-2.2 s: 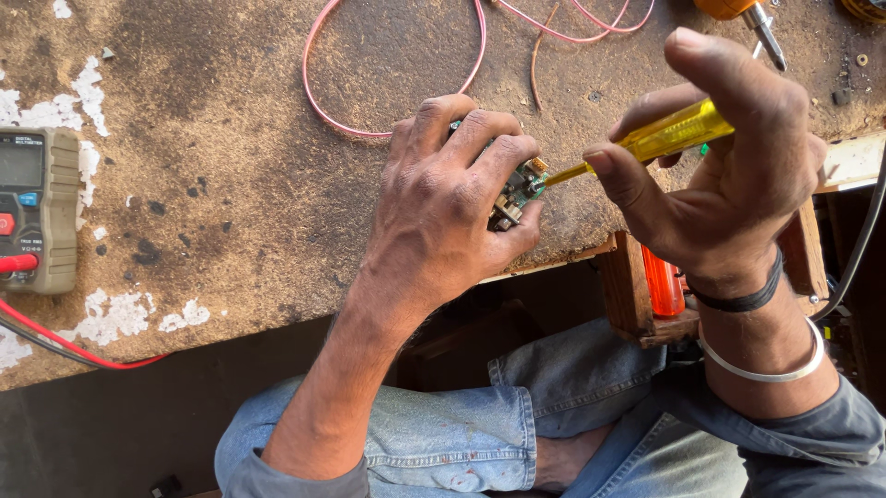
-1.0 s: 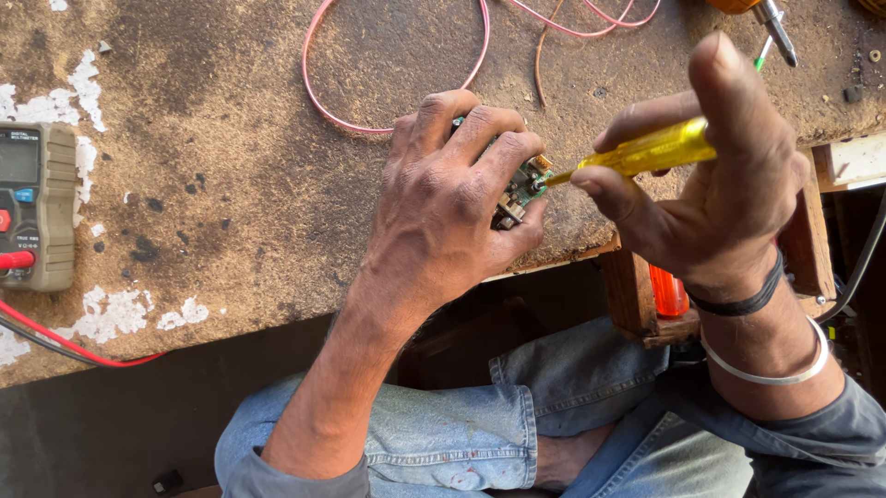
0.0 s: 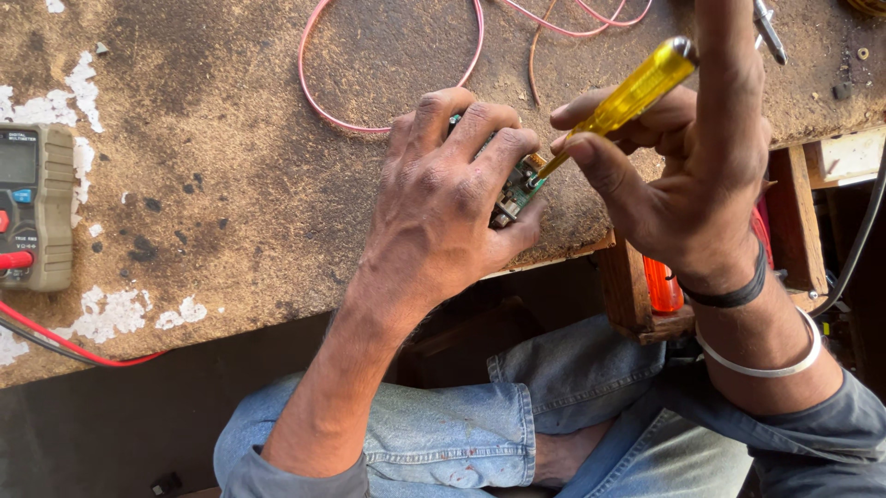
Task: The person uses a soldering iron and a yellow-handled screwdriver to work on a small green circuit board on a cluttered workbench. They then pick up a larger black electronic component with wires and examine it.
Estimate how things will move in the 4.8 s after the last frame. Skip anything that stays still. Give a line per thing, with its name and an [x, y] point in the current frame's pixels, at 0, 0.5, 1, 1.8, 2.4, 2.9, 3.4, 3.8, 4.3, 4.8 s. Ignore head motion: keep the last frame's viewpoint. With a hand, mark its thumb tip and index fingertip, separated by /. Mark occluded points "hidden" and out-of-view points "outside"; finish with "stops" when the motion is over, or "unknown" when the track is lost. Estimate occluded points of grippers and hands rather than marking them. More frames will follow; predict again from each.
yellow-handled screwdriver: [626, 102] [617, 117] [620, 124] [622, 106] [619, 102] [644, 52] [641, 79] [635, 99] [645, 100] [644, 93]
small green circuit board: [515, 187] [517, 185] [516, 187] [515, 186] [515, 185] [539, 160] [538, 166] [539, 173] [548, 167] [543, 157]
left hand: [540, 209]/[531, 147] [545, 209]/[530, 148] [541, 209]/[528, 148] [540, 208]/[526, 145] [535, 210]/[526, 147] [540, 190]/[553, 105] [549, 199]/[561, 128] [561, 192]/[568, 117] [568, 191]/[573, 109] [568, 182]/[568, 102]
right hand: [576, 142]/outside [573, 156]/outside [577, 162]/[717, 20] [576, 155]/outside [562, 142]/[672, 34] [587, 108]/[606, 38] [587, 144]/[611, 77] [593, 154]/[612, 59] [611, 150]/[638, 26] [605, 140]/[627, 44]

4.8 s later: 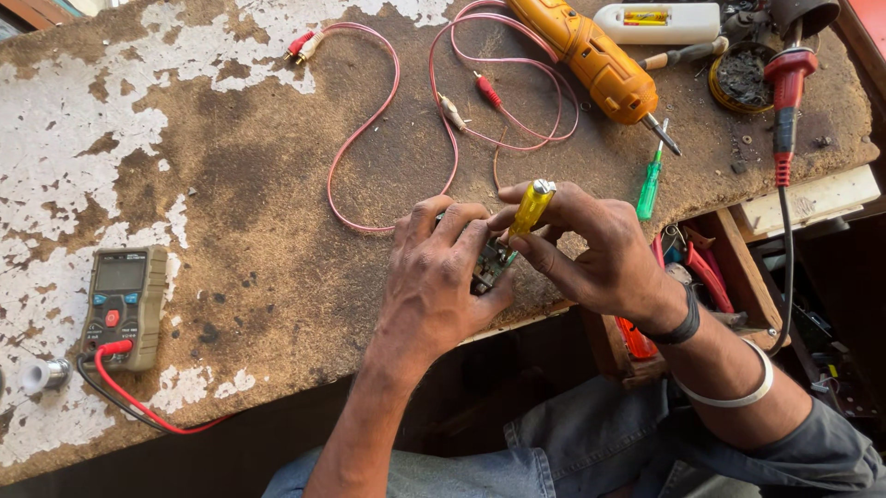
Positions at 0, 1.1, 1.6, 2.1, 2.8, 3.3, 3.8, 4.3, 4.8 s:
yellow-handled screwdriver: [527, 213] [569, 166] [568, 180] [544, 188] [551, 185] [556, 176] [555, 172] [558, 180] [617, 136]
small green circuit board: [489, 261] hidden [485, 222] [495, 233] [500, 233] [499, 237] [495, 235] [500, 237] [485, 207]
left hand: [511, 276]/[495, 224] [495, 201]/[493, 193] [496, 232]/[493, 187] [515, 243]/[519, 188] [531, 262]/[509, 205] [530, 261]/[509, 207] [530, 258]/[508, 203] [520, 258]/[508, 205] [506, 210]/[502, 181]
right hand: [516, 244]/[506, 190] [566, 203]/[580, 164] [574, 214]/[561, 140] [541, 221]/[561, 125] [534, 212]/[551, 132] [528, 201]/[561, 127] [533, 204]/[549, 124] [529, 203]/[558, 120] [590, 142]/[652, 65]

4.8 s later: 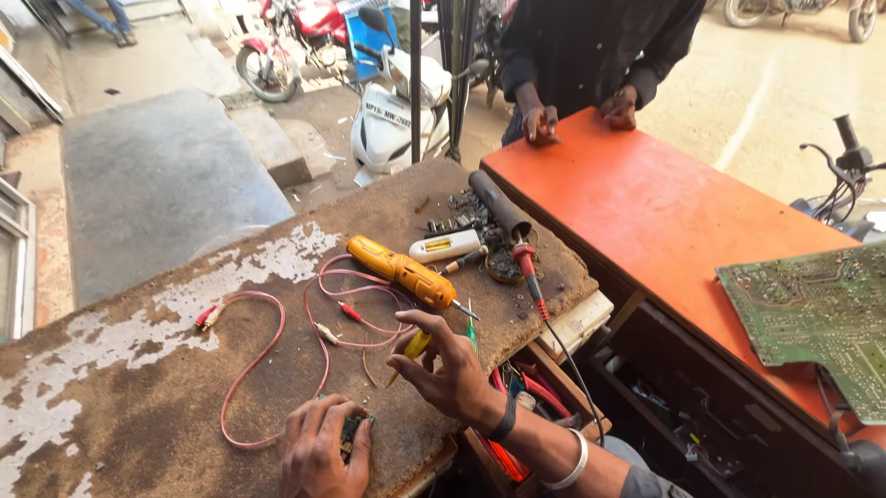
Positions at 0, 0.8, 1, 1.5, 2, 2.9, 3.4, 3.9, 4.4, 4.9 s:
yellow-handled screwdriver: [414, 347] [386, 357] stops
small green circuit board: [352, 429] [276, 435] [276, 435] [276, 435] [276, 435] [276, 435] [276, 435] hidden hidden hidden
wooden tool drawer: [533, 404] [533, 404] [533, 404] [530, 412] [518, 403] [498, 388] stops
left hand: [367, 425]/[357, 403] [327, 425]/[260, 403] [284, 405]/[190, 406] unknown
right hand: [393, 359]/[403, 309] [401, 388]/[399, 364] outside outside/[536, 461] outside outside outside outside outside outside

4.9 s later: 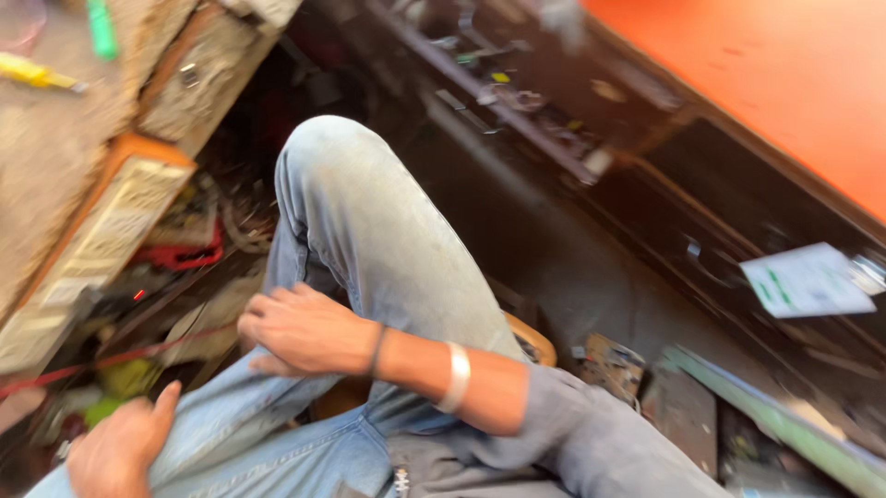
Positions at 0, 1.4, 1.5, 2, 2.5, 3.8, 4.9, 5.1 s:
left hand: [175, 379]/[148, 411] outside outside outside outside outside unknown
right hand: [253, 370]/[253, 332] [308, 381]/[302, 379] [317, 379]/[318, 373] [286, 422]/[292, 404] [274, 331]/[271, 311] outside outside outside

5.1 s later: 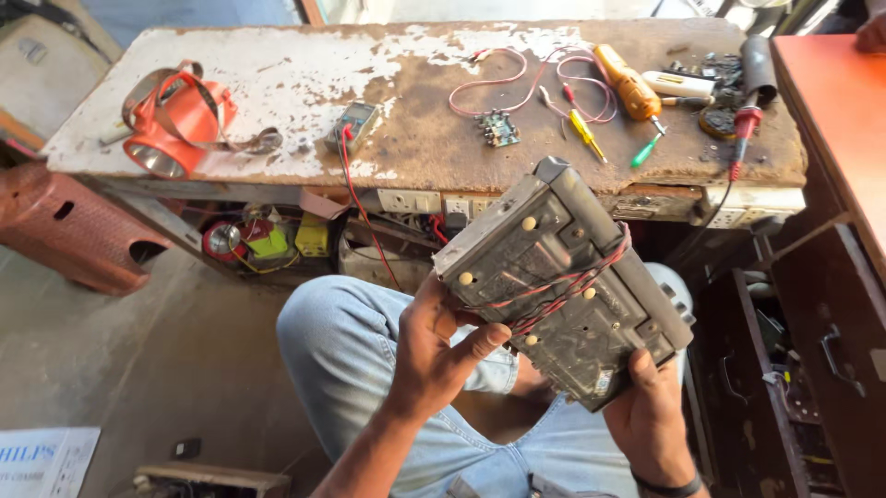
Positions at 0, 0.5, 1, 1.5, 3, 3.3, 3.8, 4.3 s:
black electronic unit wrapped with wires: [561, 284] [529, 254] [506, 248] [518, 278] [529, 282] [525, 248] [498, 282] [499, 280]
left hand: [507, 327]/[483, 259] [501, 226]/[480, 186] [488, 192]/[487, 184] [507, 210]/[506, 206] [518, 213]/[516, 210] [519, 218]/[502, 205] [444, 207]/[505, 198] [456, 220]/[515, 224]
right hand: [644, 350]/[628, 297] [571, 320]/[551, 288] [562, 274]/[552, 258] [543, 242]/[538, 239] [562, 242]/[542, 249] [538, 239]/[551, 223] [512, 238]/[515, 209] [514, 231]/[515, 214]

